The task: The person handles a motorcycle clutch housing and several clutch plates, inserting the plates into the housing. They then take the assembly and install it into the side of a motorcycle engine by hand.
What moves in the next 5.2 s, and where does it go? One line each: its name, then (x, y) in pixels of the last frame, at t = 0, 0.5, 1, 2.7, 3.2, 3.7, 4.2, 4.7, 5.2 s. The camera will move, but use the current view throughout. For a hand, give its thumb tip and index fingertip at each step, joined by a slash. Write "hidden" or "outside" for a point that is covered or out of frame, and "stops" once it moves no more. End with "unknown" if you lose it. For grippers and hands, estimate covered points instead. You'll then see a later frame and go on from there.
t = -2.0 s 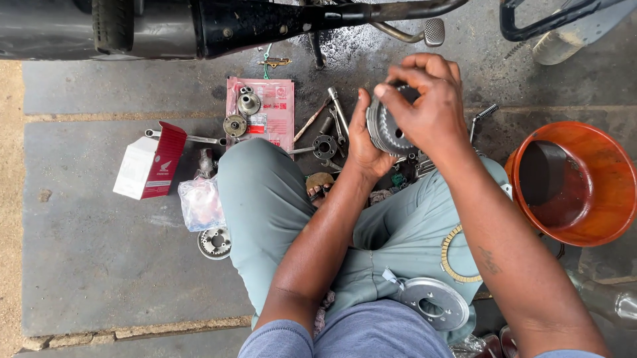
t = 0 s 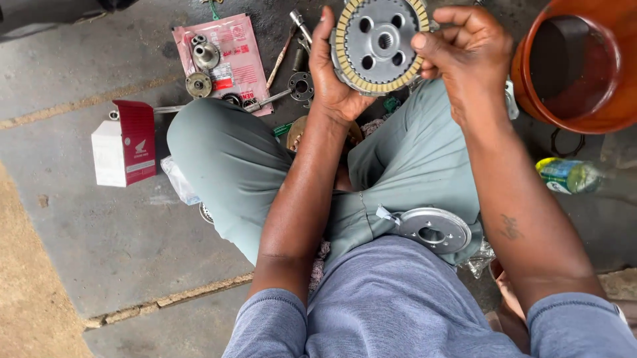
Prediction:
clutch hub with stacked plates: (381, 43) (382, 49) (384, 55) hidden (375, 65) (375, 64) (382, 62) (381, 66) (390, 71)
tan-padded clutch friction ring: (382, 42) (383, 50) (383, 58) hidden (383, 66) (372, 65) (378, 64) hidden hidden
round silver pressure plate: (432, 231) (432, 231) (432, 231) (456, 221) (427, 148) (393, 58) (399, 55) (389, 61) (401, 70)

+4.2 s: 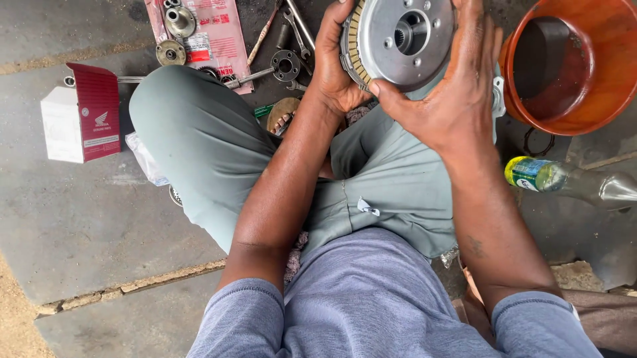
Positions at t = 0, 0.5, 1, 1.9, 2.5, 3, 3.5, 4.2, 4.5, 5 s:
clutch hub with stacked plates: (388, 42) (387, 47) (396, 53) (416, 28) (434, 35) (397, 46) (367, 55) outside outside (399, 7)
round silver pressure plate: (406, 36) (394, 43) (406, 52) hidden hidden hidden hidden hidden hidden hidden
small square metal lifter plate: (498, 96) (498, 96) (498, 96) (498, 96) (498, 96) (504, 99) (550, 129) (468, 95) (466, 95) (523, 80)
left hand: (343, 1)/(395, 6) (347, 1)/(408, 4) outside (386, 6)/outside (409, 14)/(410, 5) unknown
right hand: (381, 86)/outside (394, 87)/outside (371, 110)/(411, 21) (454, 50)/(455, 10) (478, 48)/(472, 11) (482, 104)/(521, 80) (573, 128)/(554, 129) (480, 94)/(479, 91) (481, 95)/(483, 94) (552, 67)/(552, 64)

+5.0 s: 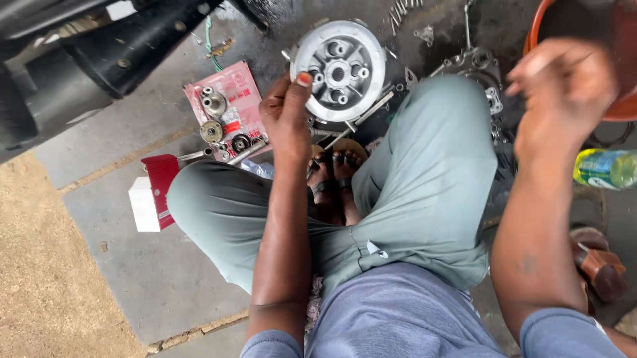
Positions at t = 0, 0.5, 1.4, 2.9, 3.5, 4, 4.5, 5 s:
clutch hub with stacked plates: (337, 73) (288, 74) hidden (285, 103) (313, 96) (305, 108) (287, 77) outside
pink patterned rag: (315, 303) (306, 334) (525, 171) (415, 312) (415, 312) hidden hidden hidden
left hand: (299, 78)/(310, 79) (242, 81)/(254, 80) (164, 115)/(173, 128) (249, 111)/(261, 96) (278, 92)/(288, 94) (271, 112)/(279, 104) (256, 76)/(264, 72) outside
right hand: (520, 82)/(520, 79) (317, 328)/(318, 322) (482, 185)/(497, 166) (397, 188)/(389, 157) (427, 126)/(432, 93) outside outside outside

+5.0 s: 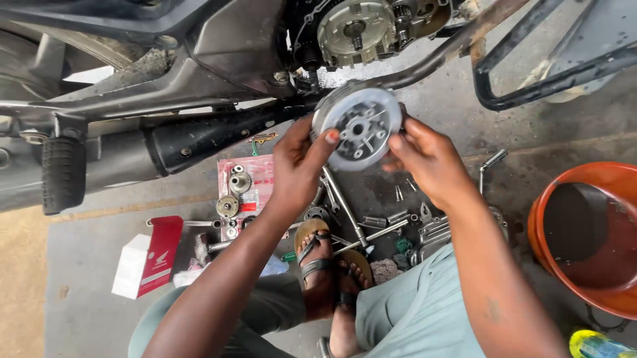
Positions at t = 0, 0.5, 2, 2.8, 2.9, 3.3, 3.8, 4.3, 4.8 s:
clutch hub with stacked plates: (358, 127) (362, 62) (371, 105) (360, 82) (363, 81) (370, 64) (372, 59) stops
left hand: (333, 134)/(332, 116) (341, 75)/(324, 48) (369, 84)/(379, 67) (338, 102)/(326, 84) (338, 95)/(324, 69) (341, 71)/(340, 53) stops
right hand: (398, 138)/(394, 116) (381, 70)/(389, 46) (400, 71)/(377, 69) (395, 82)/(395, 56) (393, 84)/(394, 59) (394, 76)/(400, 53) (399, 69)/(408, 53) (397, 66)/(406, 49) (397, 65)/(403, 50)

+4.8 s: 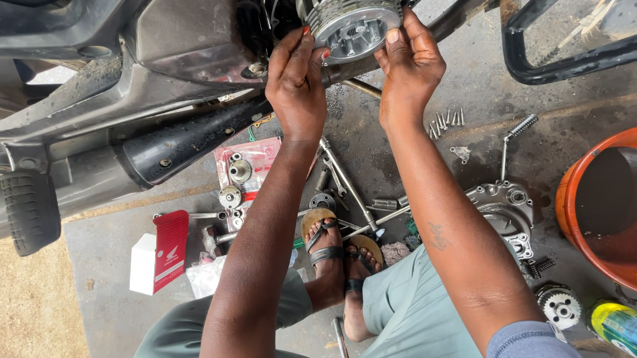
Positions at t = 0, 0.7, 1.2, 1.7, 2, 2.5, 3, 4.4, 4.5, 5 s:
clutch hub with stacked plates: (355, 28) (357, 32) (355, 35) (354, 36) (354, 36) (349, 33) (348, 37) (349, 44) stops
left hand: (315, 51)/(312, 34) (318, 43)/(313, 30) (317, 41)/(316, 31) (318, 44)/(314, 33) (318, 46)/(311, 37) (319, 52)/(304, 44) (319, 54)/(313, 49) (309, 46)/(308, 44) (311, 49)/(311, 48) (316, 54)/(313, 56)
right hand: (393, 34)/(401, 11) (397, 29)/(401, 11) (396, 30)/(398, 14) (398, 28)/(395, 20) (398, 24)/(395, 21) (396, 20)/(398, 26) (395, 25)/(398, 34) (397, 25)/(399, 37) (396, 27)/(398, 39) (392, 27)/(396, 40)

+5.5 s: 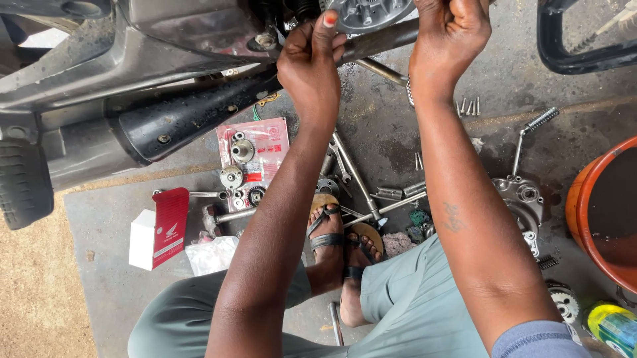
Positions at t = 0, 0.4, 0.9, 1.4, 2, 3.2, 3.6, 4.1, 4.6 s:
clutch hub with stacked plates: (371, 11) (375, 11) (368, 12) (372, 6) (394, 3) outside outside outside outside
left hand: (329, 20)/(329, 22) (325, 17)/(323, 9) (324, 27)/(322, 23) (329, 12)/(323, 11) outside (329, 14)/(326, 8) (329, 7)/outside (322, 11)/(321, 2) (326, 9)/(320, 1)
right hand: outside/(427, 7) outside/(429, 11) outside/(425, 6) outside/(423, 4) (412, 3)/outside outside/(415, 6) (412, 3)/(419, 1) outside outside

